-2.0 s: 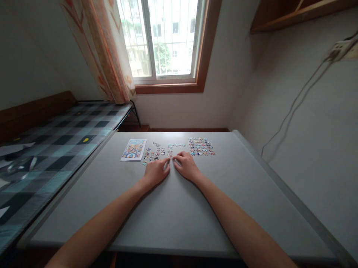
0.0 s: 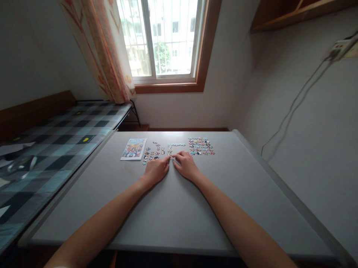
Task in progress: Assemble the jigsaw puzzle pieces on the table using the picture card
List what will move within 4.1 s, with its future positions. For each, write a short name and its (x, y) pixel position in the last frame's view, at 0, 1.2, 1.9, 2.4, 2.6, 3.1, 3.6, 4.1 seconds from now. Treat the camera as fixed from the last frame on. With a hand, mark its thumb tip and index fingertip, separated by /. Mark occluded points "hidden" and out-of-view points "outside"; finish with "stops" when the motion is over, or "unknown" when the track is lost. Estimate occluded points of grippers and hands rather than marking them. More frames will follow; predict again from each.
left hand: (168, 163)/(170, 156) (172, 167)/(173, 160) (170, 165)/(170, 156) (169, 165)/(168, 163) stops

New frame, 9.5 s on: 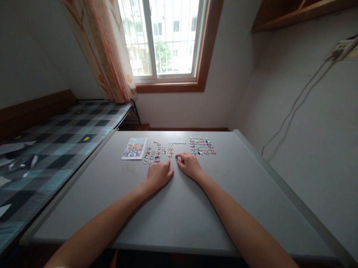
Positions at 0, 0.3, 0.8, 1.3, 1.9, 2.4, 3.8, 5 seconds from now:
left hand: (172, 168)/(169, 160) (172, 168)/(169, 161) (172, 168)/(169, 161) (172, 168)/(169, 161) (172, 168)/(169, 161) (172, 168)/(169, 162) (145, 160)/(142, 164) (152, 163)/(151, 155)

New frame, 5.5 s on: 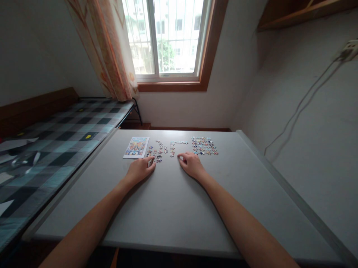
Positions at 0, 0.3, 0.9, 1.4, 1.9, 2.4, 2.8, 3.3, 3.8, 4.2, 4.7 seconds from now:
small jigsaw puzzle piece: hidden hidden hidden (151, 154) (153, 155) (153, 155) (153, 155) (153, 155) (152, 150) (153, 157) (163, 162)
left hand: (154, 164)/(154, 158) (155, 163)/(154, 159) (153, 161)/(153, 157) (151, 158)/(151, 154) (154, 157)/(152, 156) (154, 157)/(152, 156) (154, 156)/(150, 156) (154, 156)/(152, 155) (152, 152)/(154, 148) (153, 158)/(153, 158) (162, 162)/(159, 163)
right hand: (180, 159)/(178, 158) (180, 159)/(178, 158) (180, 159)/(178, 158) (180, 159)/(177, 158) (180, 159)/(177, 157) (180, 160)/(177, 157) (180, 159)/(177, 157) (180, 160)/(177, 158) (180, 160)/(177, 158) (180, 160)/(177, 158) (172, 163)/(170, 162)

